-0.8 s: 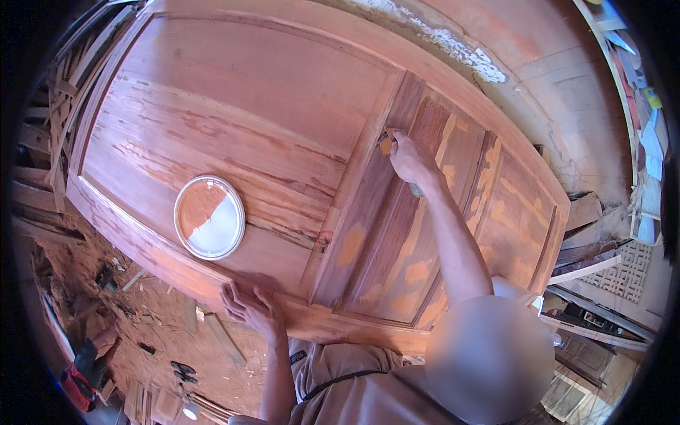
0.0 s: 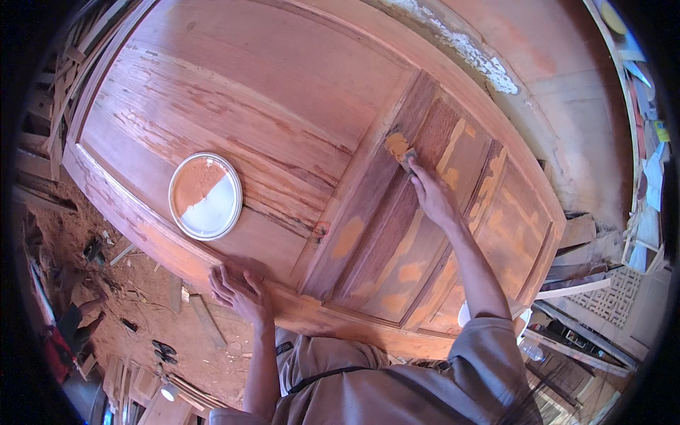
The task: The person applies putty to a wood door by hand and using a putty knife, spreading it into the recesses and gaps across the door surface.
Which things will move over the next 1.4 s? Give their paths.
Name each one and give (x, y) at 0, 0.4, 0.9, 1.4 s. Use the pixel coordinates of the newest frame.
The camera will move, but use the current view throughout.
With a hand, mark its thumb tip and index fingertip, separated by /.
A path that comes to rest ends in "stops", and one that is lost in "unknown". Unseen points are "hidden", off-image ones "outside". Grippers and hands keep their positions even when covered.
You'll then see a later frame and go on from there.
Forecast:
putty knife: (404, 154) (395, 146) (403, 177) (396, 144)
right hand: (415, 180)/(411, 159) (406, 146)/(408, 134) (408, 192)/(410, 171) (407, 160)/(402, 139)

